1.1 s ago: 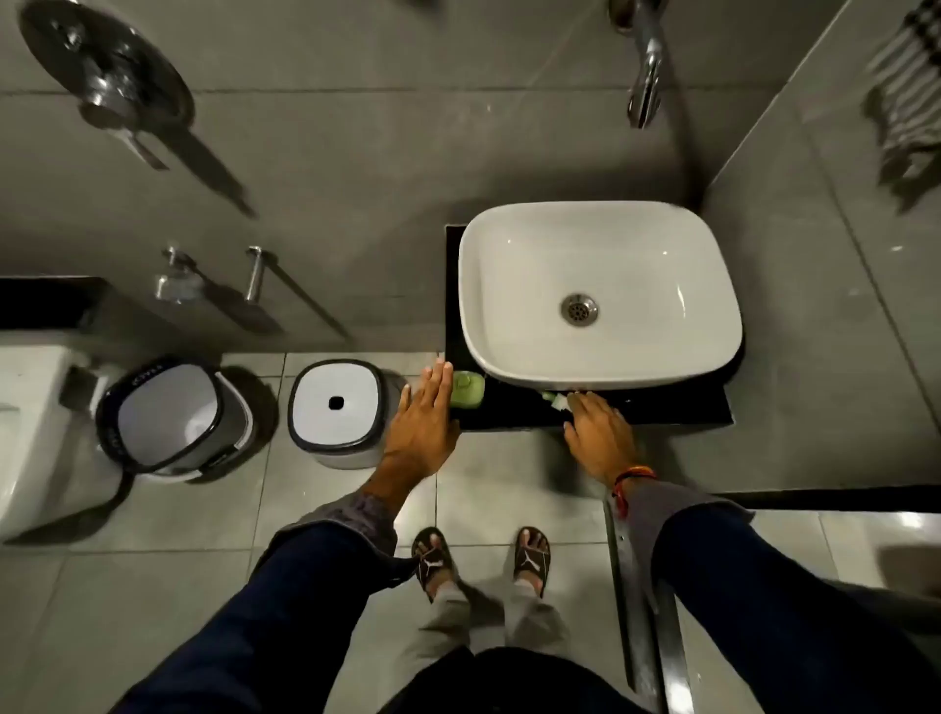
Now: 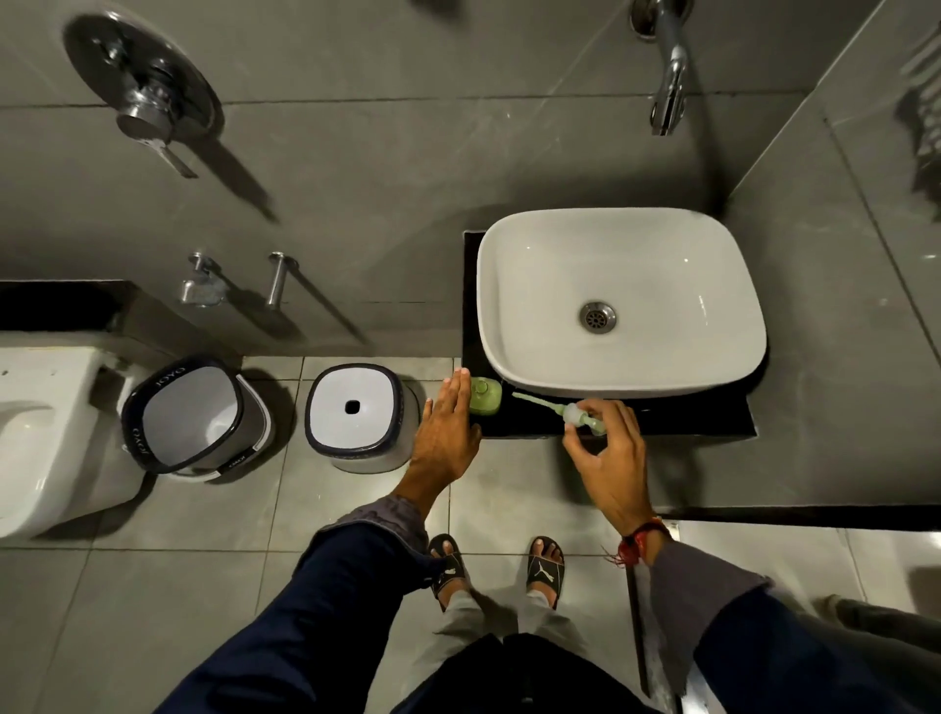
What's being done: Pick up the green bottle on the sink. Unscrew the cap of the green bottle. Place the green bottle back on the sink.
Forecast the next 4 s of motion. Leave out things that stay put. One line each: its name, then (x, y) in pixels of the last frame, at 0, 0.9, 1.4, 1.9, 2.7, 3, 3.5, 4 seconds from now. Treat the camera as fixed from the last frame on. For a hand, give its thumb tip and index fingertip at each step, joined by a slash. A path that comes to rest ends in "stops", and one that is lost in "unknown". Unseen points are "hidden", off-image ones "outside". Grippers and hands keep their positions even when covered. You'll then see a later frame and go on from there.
green pump cap with tube: (578, 417) (485, 386) stops
right hand: (572, 429)/(579, 410) (481, 390)/(485, 376) (476, 391)/(485, 377) (471, 393)/(487, 376) (467, 385)/(491, 380) (471, 392)/(486, 380) (467, 389)/(487, 384) (466, 384)/(489, 386)

